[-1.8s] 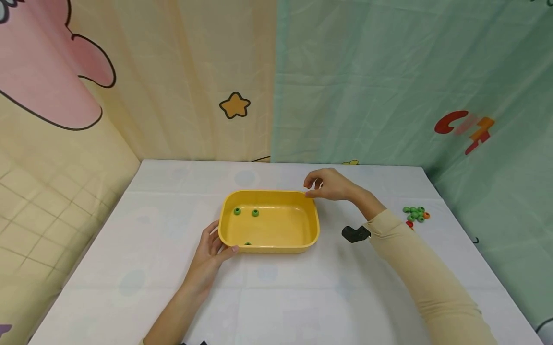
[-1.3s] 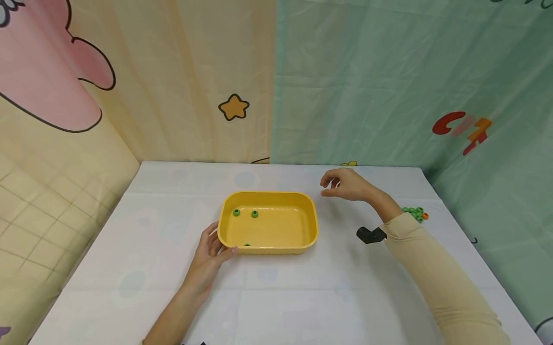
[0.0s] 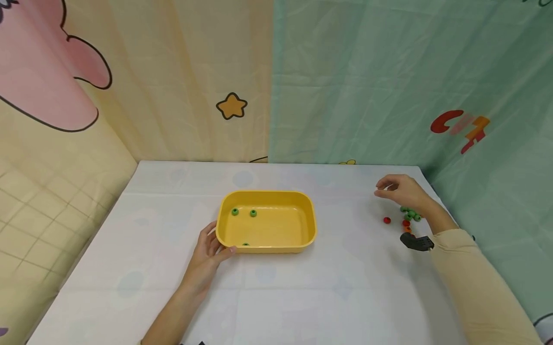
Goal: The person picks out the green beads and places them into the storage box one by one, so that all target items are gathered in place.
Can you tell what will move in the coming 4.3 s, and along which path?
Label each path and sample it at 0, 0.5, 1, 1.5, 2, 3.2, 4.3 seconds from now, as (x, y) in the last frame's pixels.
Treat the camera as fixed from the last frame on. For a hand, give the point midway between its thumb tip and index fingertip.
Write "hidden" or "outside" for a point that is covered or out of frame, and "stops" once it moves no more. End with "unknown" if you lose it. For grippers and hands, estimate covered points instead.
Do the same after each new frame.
green bead: (417, 218) (417, 218) (417, 218) (417, 218) (417, 217) (385, 198) (350, 191)
right hand: (375, 191) (399, 200) (418, 215) (420, 222) (418, 221) (385, 201) (351, 195)

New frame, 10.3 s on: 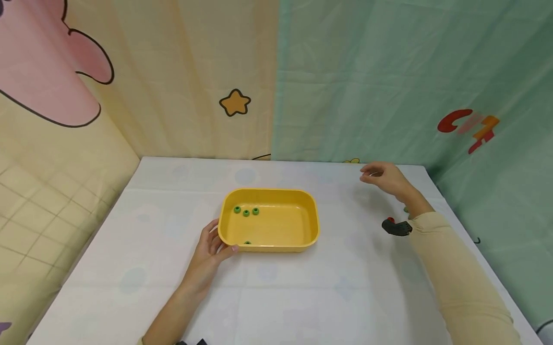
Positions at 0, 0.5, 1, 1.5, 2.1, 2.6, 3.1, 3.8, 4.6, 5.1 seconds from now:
green bead: (422, 210) (422, 210) (422, 210) (422, 210) (422, 210) (423, 210) (422, 209) (417, 197) (380, 190) (362, 188)
right hand: (360, 175) (383, 178) (400, 183) (422, 198) (419, 213) (421, 214) (419, 211) (413, 198) (376, 193) (359, 190)

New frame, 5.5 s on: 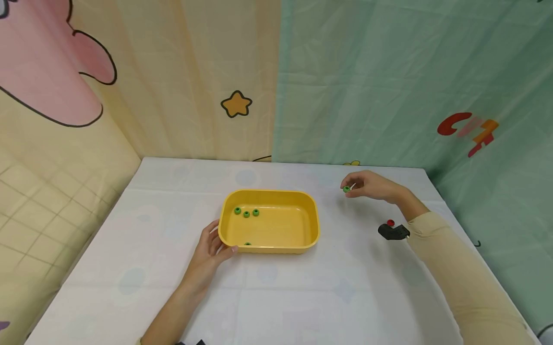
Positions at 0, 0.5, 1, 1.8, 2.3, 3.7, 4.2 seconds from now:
green bead: (347, 189) (324, 187) (304, 189) (262, 190) (244, 233) stops
right hand: (343, 192) (320, 193) (300, 194) (260, 194) (261, 193) (308, 197) (330, 197)

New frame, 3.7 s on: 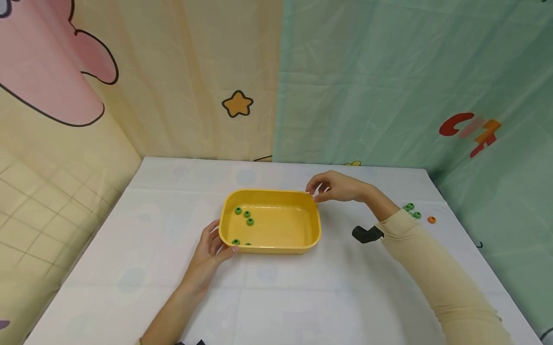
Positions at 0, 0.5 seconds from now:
right hand: (309, 197) (331, 197)

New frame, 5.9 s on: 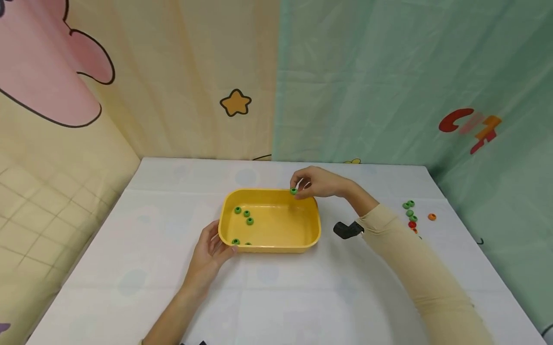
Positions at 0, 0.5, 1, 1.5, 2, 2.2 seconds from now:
green bead: (294, 191) (276, 193) (250, 207) stops
right hand: (293, 195) (274, 196) (270, 195) (282, 195) (298, 193) (305, 192)

